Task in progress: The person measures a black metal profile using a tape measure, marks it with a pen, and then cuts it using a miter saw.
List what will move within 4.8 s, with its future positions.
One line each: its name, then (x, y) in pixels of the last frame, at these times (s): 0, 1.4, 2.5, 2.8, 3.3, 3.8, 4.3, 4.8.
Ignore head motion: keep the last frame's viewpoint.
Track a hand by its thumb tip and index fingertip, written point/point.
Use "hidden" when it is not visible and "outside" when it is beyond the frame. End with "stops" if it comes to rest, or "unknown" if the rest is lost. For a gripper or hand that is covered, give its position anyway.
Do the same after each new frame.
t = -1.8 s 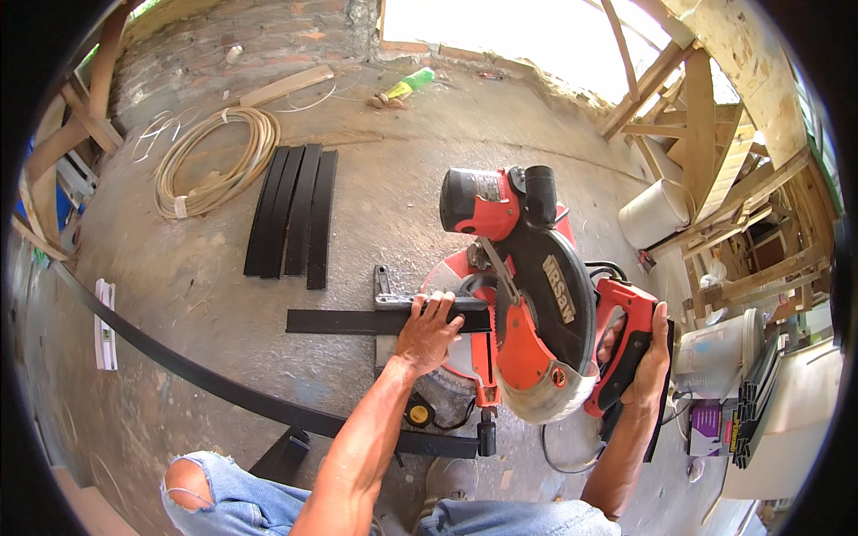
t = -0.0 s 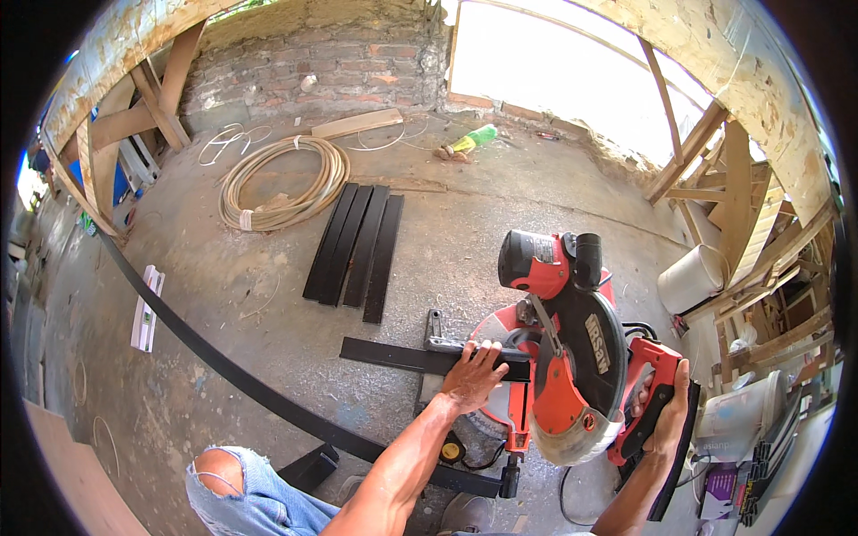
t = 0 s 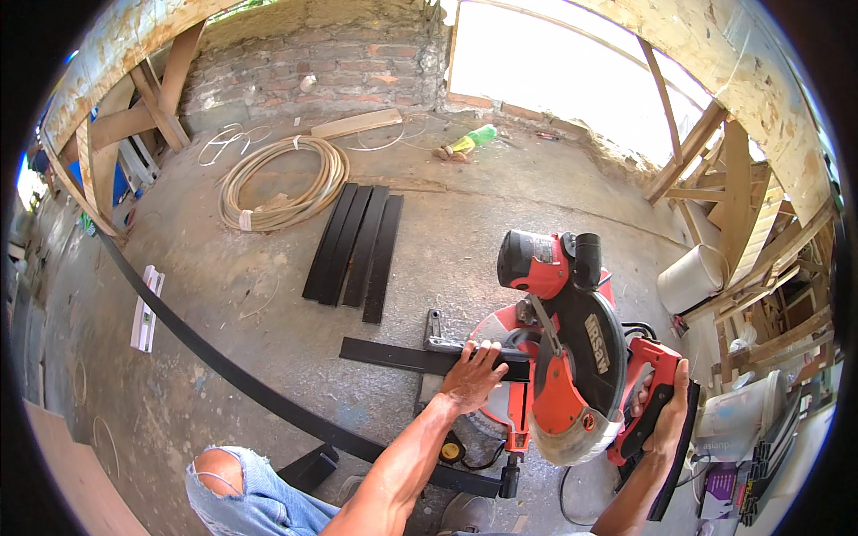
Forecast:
right hand: (690, 361)/(654, 376) (684, 366)/(646, 382) (681, 369)/(634, 387) (681, 369)/(633, 386) (682, 372)/(634, 389) (681, 374)/(632, 392) (680, 375)/(631, 393) (677, 378)/(626, 399)

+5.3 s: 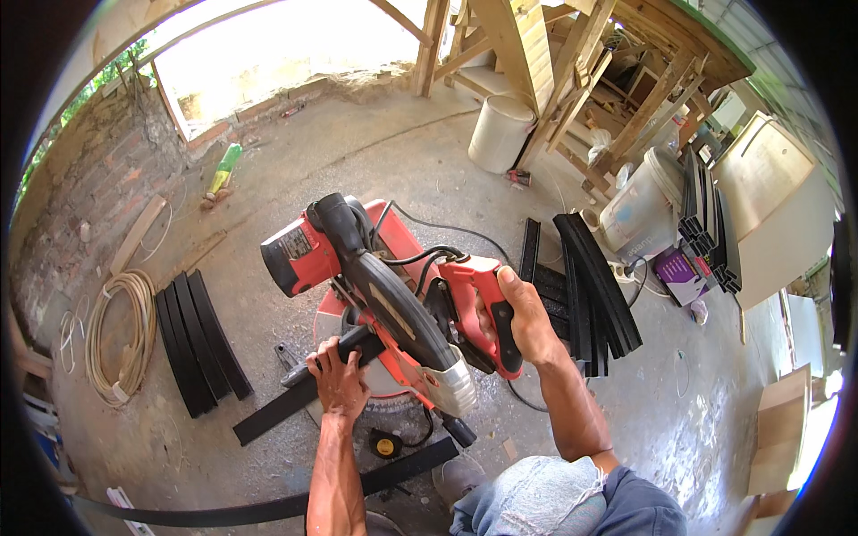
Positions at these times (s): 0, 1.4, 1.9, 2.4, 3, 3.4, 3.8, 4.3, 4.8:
short black metal profile: (312, 390) (313, 389) (308, 389) (308, 388) (306, 390) (308, 388) (314, 381) (276, 395) (151, 439)
red and black miter saw head: (393, 307) (397, 311) (387, 290) (389, 303) (389, 308) (383, 275) (362, 217) stops
left hand: (361, 372)/(355, 351) (365, 371)/(359, 350) (363, 370)/(357, 349) (363, 369)/(357, 350) (363, 370)/(354, 350) (365, 370)/(356, 349) (266, 410)/(252, 441) (213, 396)/(227, 393) (116, 420)/(120, 404)
right hand: (513, 264)/(482, 314) (521, 315)/(483, 337) (494, 220)/(461, 261) (507, 258)/(476, 302) (519, 310)/(478, 332) (478, 214)/(460, 252) (442, 122)/(416, 142) (489, 355)/(482, 355) (379, 458)/(378, 429)

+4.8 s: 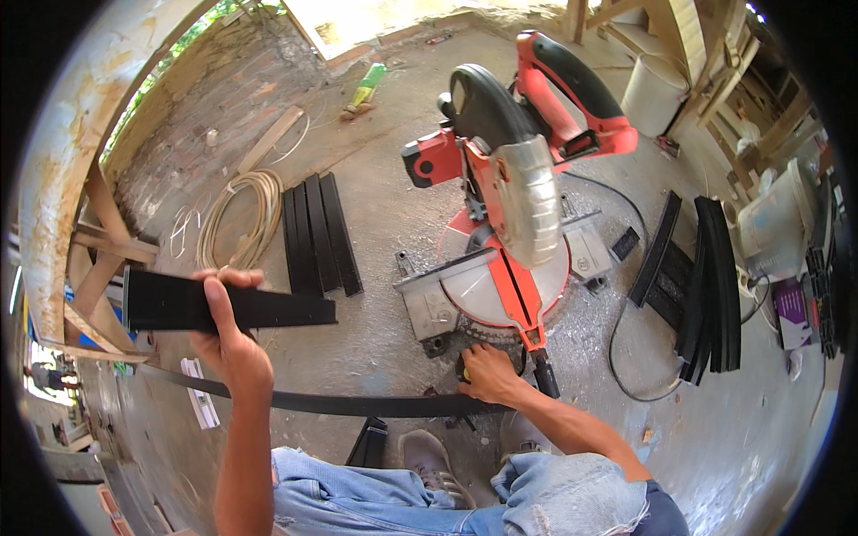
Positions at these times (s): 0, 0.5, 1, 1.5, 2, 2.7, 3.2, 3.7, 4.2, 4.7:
short black metal profile: (241, 306) (291, 304) (323, 295) (322, 295) (307, 296) (268, 320) (267, 320) (267, 317) (318, 301) (386, 305)
black and yellow tape measure: (466, 366) (400, 307) (441, 326) (503, 362) (462, 366) (464, 336) (460, 337) (460, 336) (478, 353) (484, 361)
left hand: (210, 283)/(219, 271) (303, 279)/(311, 269) (354, 282)/(350, 291) (272, 250)/(324, 258) (248, 267)/(317, 264) (148, 301)/(185, 288) (144, 306)/(179, 288) (143, 304)/(181, 284) (327, 312)/(311, 304) (384, 319)/(374, 311)
right hand: (460, 386)/(471, 358) (384, 332)/(382, 273) (431, 344)/(438, 301) (496, 368)/(494, 349) (454, 371)/(450, 346) (455, 354)/(449, 313) (449, 353)/(440, 313) (447, 353)/(440, 313) (466, 364)/(469, 332) (481, 382)/(490, 357)

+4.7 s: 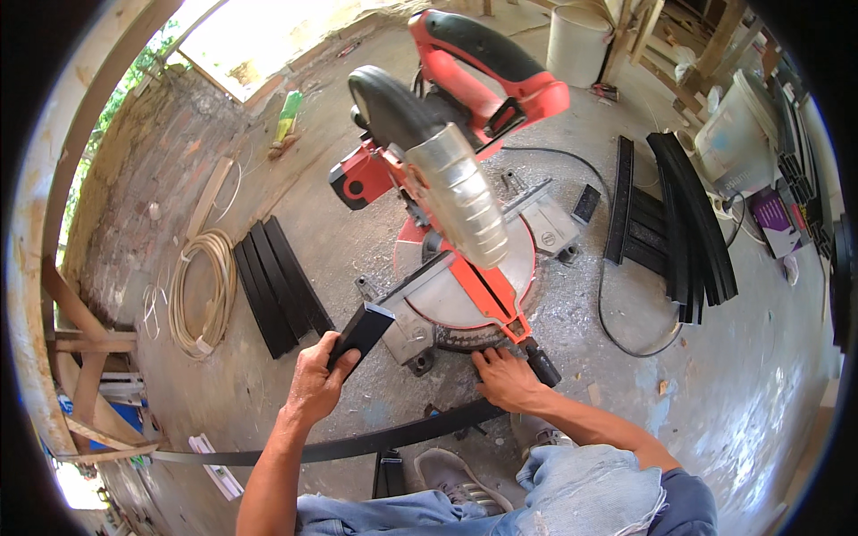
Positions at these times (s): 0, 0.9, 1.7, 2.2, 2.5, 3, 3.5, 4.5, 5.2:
short black metal profile: (355, 340) (393, 321) (388, 323) (387, 323) (388, 324) (391, 322) stops
red and black miter saw head: (416, 141) (416, 141) (416, 141) (438, 171) (467, 226) (489, 243) (474, 223) (477, 230) (472, 221)
left hand: (357, 355)/(346, 350) (417, 322)/(433, 288) (420, 316)/(429, 286) (428, 307)/(432, 277) (427, 312)/(435, 278) (436, 308)/(440, 275) (439, 309)/(440, 275) (439, 304)/(435, 275) (441, 305)/(433, 277)
right hand: (478, 385)/(479, 358) (443, 278)/(436, 294) (620, 27)/(593, 35) (483, 84)/(486, 34) (574, 215)/(597, 157) (590, 254)/(622, 213) (583, 200)/(585, 161) (617, 178)/(576, 206) (604, 154)/(573, 193)

